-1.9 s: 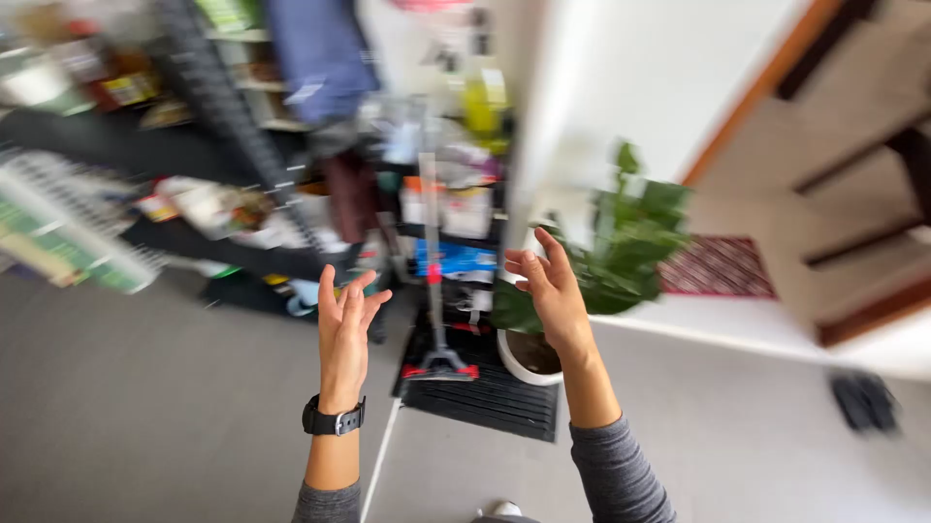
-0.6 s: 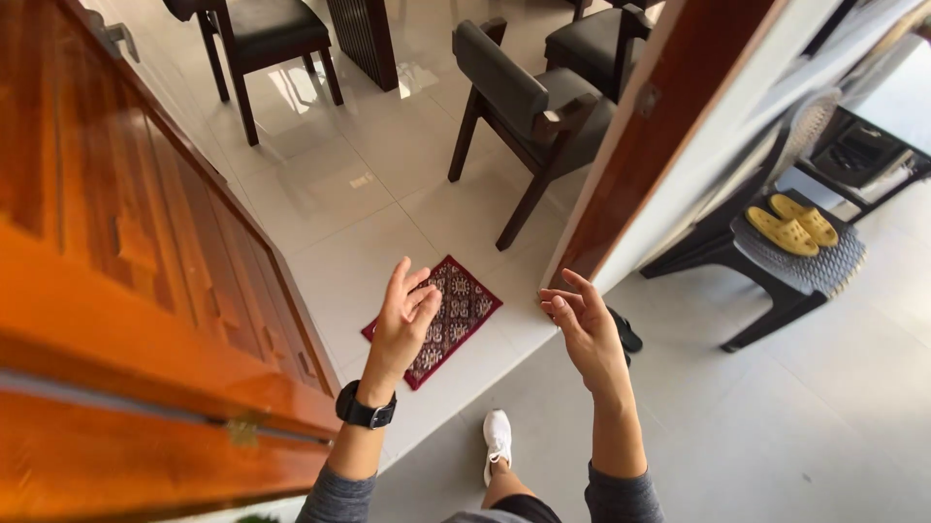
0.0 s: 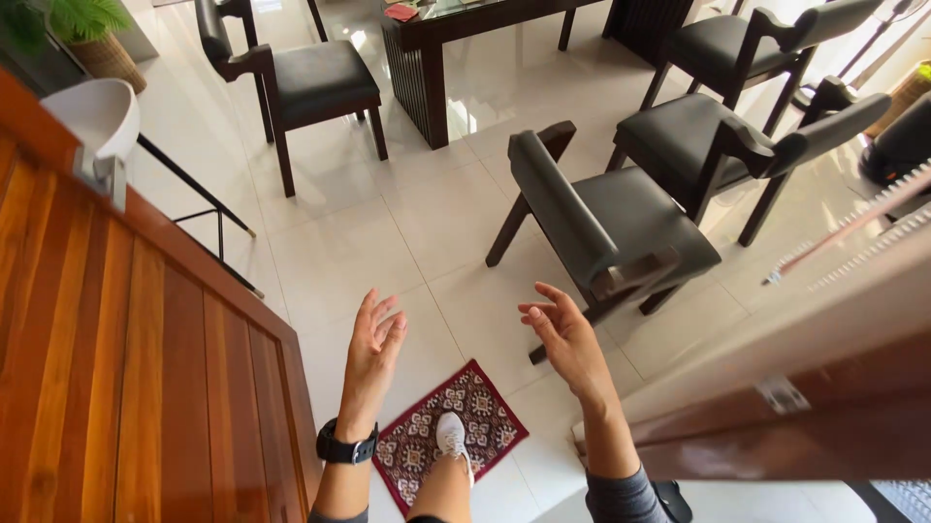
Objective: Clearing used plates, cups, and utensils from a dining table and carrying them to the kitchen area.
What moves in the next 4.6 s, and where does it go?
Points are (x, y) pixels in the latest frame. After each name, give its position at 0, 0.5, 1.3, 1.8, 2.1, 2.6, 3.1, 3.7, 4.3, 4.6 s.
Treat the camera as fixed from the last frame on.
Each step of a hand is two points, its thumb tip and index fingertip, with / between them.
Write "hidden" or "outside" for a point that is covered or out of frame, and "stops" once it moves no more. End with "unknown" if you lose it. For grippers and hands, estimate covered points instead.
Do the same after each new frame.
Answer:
left hand: (401, 320)/(374, 289) (420, 105)/(402, 91) outside outside outside outside outside outside outside outside
right hand: (532, 309)/(536, 285) (507, 114)/(512, 107) outside outside outside outside outside outside outside outside

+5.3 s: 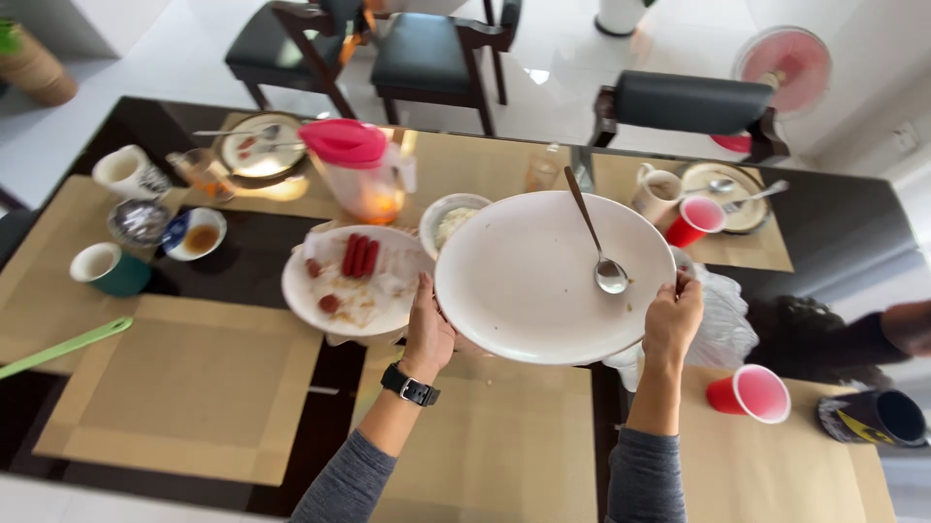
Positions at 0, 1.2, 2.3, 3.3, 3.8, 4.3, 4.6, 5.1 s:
white oval plate with spoon: (554, 278) outside outside hidden hidden hidden hidden hidden
left hand: (420, 273)/(452, 266) outside unknown
right hand: (669, 278)/(670, 272) outside outside unknown

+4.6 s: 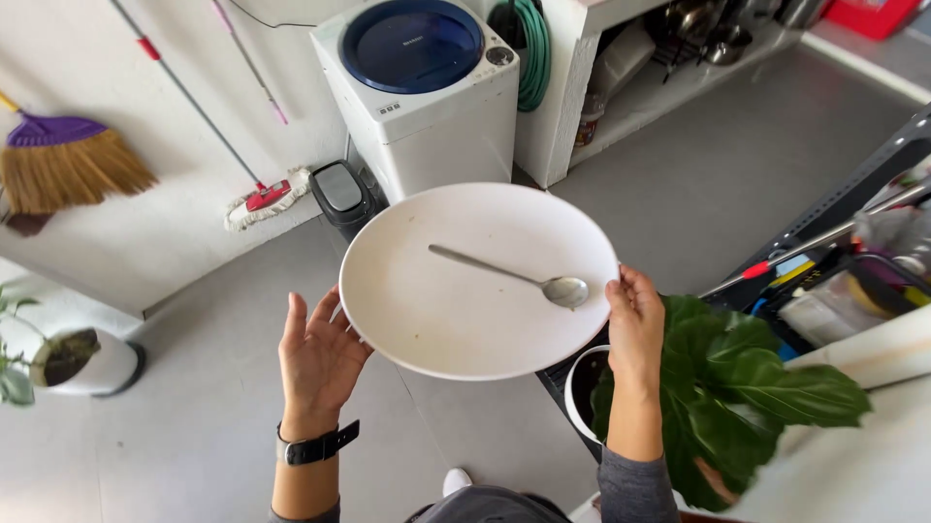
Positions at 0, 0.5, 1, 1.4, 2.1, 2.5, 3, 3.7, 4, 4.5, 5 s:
white oval plate with spoon: (479, 280) (526, 127) (601, 35) outside outside outside outside outside stops
left hand: (291, 294)/(351, 283) (406, 100)/(441, 112) outside/(532, 21) outside outside outside outside outside outside outside outside
right hand: (615, 280)/(613, 267) (625, 147)/(628, 142) (682, 60)/(684, 57) (733, 20)/(737, 19) outside outside outside outside outside outside outside

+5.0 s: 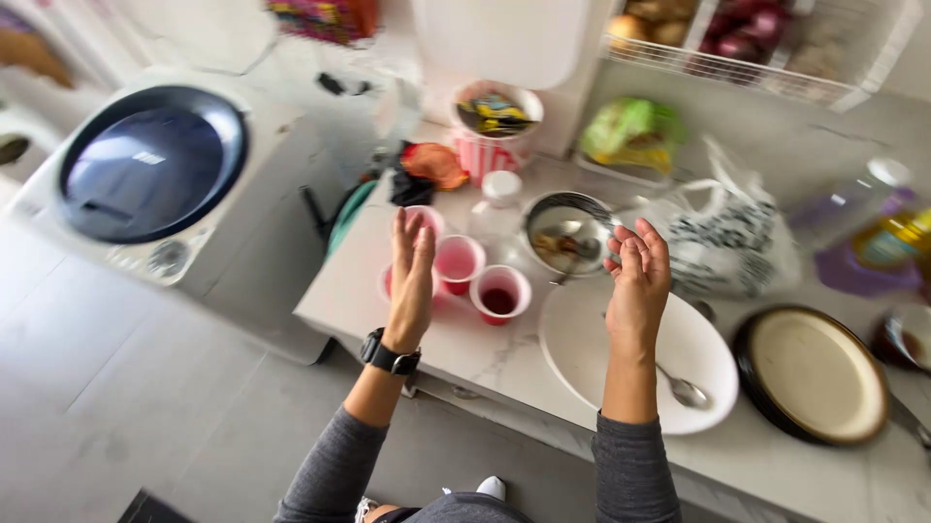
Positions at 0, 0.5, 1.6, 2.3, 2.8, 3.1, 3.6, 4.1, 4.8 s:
left hand: (424, 236)/(401, 211) outside outside outside outside unknown
right hand: (631, 242)/(638, 221) (175, 218)/(187, 209) outside outside outside unknown

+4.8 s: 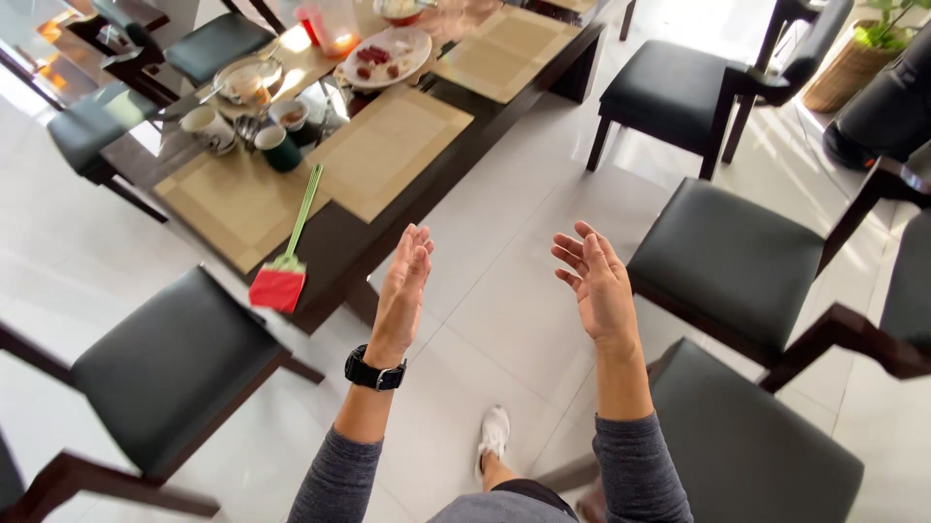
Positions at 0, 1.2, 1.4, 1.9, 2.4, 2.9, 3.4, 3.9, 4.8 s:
red plastic cup: hidden outside outside outside outside outside outside outside (484, 177)
black Batman mug: hidden outside outside outside outside outside outside outside (401, 140)
left hand: (418, 251)/(409, 228) outside outside outside outside outside outside outside (476, 155)/(494, 183)
right hand: (593, 237)/(576, 225) outside outside outside outside outside outside outside (373, 120)/(374, 129)

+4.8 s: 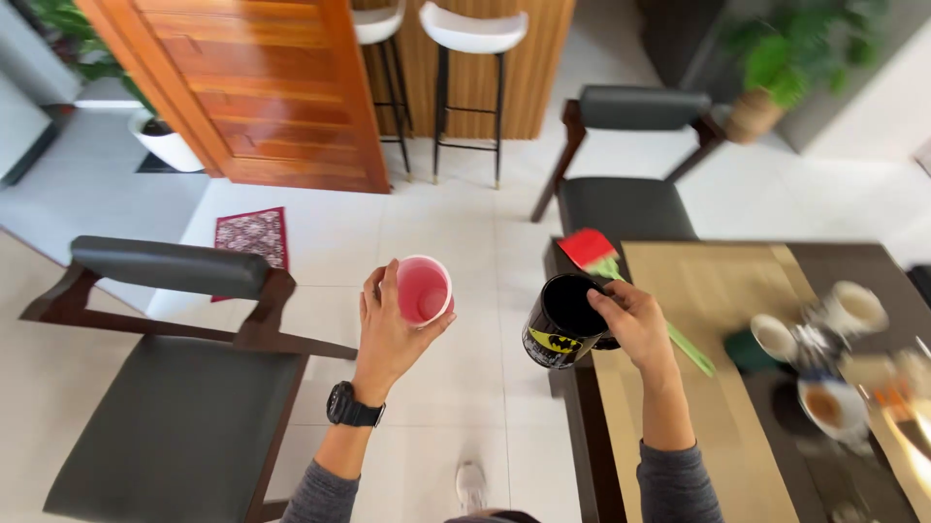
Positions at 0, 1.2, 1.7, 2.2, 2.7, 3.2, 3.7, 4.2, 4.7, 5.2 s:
red plastic cup: (422, 291) (152, 73) (34, 36) outside outside outside outside outside outside outside
black Batman mug: (564, 321) (258, 63) (118, 20) outside outside outside outside outside outside outside
left hand: (452, 319)/(393, 259) (177, 77)/(104, 57) (64, 35)/outside outside outside outside outside outside outside outside
right hand: (594, 293)/(595, 301) (256, 31)/(264, 40) outside/(120, 1) outside outside outside outside outside outside outside

